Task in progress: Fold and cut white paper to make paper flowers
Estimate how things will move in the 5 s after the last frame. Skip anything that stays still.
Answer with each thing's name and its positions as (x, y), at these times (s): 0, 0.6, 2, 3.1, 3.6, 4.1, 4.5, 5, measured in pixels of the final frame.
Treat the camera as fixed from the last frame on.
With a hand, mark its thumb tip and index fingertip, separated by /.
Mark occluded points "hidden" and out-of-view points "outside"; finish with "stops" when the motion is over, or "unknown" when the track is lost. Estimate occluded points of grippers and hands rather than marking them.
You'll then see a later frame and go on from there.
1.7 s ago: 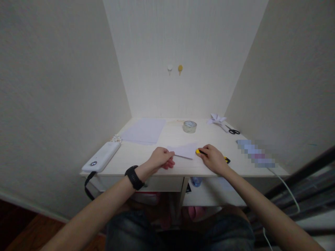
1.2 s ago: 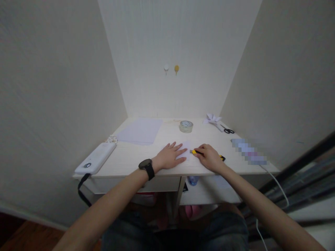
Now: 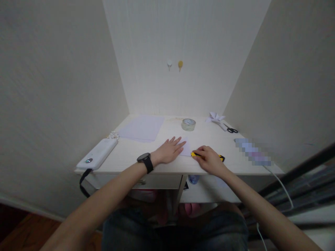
yellow utility knife: (202, 155) (200, 156) (215, 147) hidden (216, 144) stops
folded white paper triangle: (184, 148) hidden (182, 148) (181, 145) (161, 129) (162, 133) (167, 135) (167, 139)
white paper strip: hidden hidden hidden hidden (170, 150) (176, 150) (184, 151) (187, 138)
right hand: (194, 156)/(191, 154) (194, 156)/(190, 154) (211, 148)/(207, 147) (203, 138)/(203, 136) (175, 155)/(176, 145) (181, 156)/(182, 148) (189, 158)/(187, 147) (188, 139)/(190, 140)

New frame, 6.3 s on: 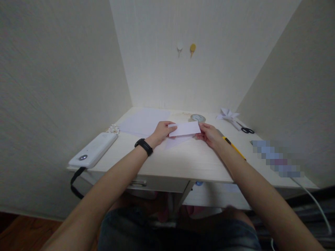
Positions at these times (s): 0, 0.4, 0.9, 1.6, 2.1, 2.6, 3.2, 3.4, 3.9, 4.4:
white paper strip: (185, 129) (184, 126) (183, 129) (186, 127) (187, 129) (184, 127) (185, 131) (185, 126) (186, 137) (186, 135)
left hand: (177, 128)/(177, 126) (177, 126)/(176, 124) (177, 130)/(177, 124) (184, 134)/(180, 127) (187, 137)/(182, 136) (186, 135)/(182, 136) (190, 139)/(189, 133) (189, 135)/(188, 125) (181, 132)/(179, 132) (181, 131)/(181, 129)
right hand: (196, 125)/(196, 125) (198, 127)/(201, 123) (192, 132)/(192, 130) (195, 125)/(197, 126) (193, 127)/(195, 127) (190, 126)/(193, 119) (185, 130)/(184, 128) (188, 129)/(188, 126) (192, 136)/(190, 133) (191, 133)/(188, 130)

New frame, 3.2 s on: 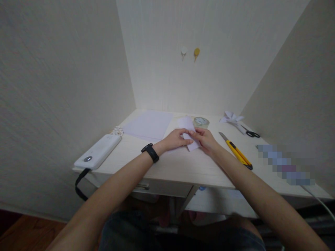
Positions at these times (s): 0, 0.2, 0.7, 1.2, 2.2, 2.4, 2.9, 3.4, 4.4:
left hand: (194, 143)/(193, 137) (194, 138)/(192, 127) (184, 135)/(183, 135) (185, 134)/(185, 132) (187, 135)/(188, 135) (187, 136)/(186, 134) (186, 136)/(188, 132) (188, 135)/(187, 136) (186, 139)/(188, 135)
right hand: (189, 133)/(187, 131) (191, 132)/(191, 129) (196, 139)/(194, 137) (195, 136)/(192, 133) (196, 138)/(194, 133) (194, 137)/(192, 130) (196, 137)/(194, 133) (195, 139)/(192, 135) (193, 137)/(191, 137)

